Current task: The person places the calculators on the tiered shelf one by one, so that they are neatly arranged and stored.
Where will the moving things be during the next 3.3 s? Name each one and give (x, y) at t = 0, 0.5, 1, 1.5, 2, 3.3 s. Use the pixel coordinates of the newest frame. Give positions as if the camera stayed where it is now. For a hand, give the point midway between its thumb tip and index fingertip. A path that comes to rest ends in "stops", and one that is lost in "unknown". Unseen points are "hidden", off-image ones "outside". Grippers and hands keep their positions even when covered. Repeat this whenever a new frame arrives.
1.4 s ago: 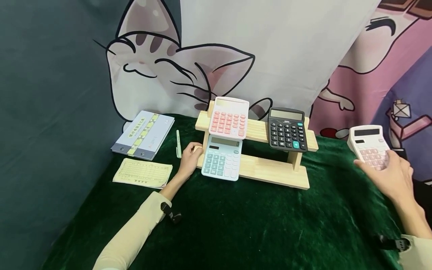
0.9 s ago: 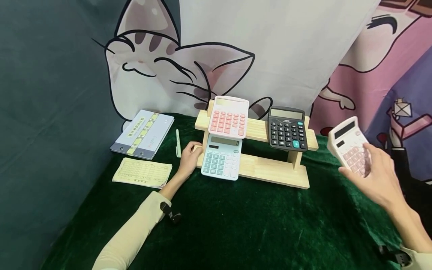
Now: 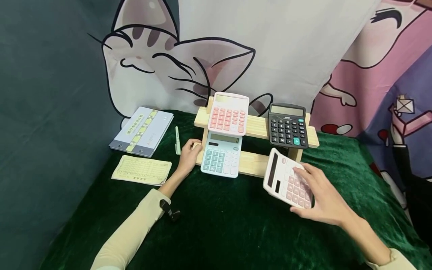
white calculator with pale pink keys and dark display: (289, 181) (282, 175) (275, 170) (275, 171) (275, 167) (277, 164)
right hand: (294, 189) (286, 183) (279, 179) (278, 188) (274, 183) (278, 179)

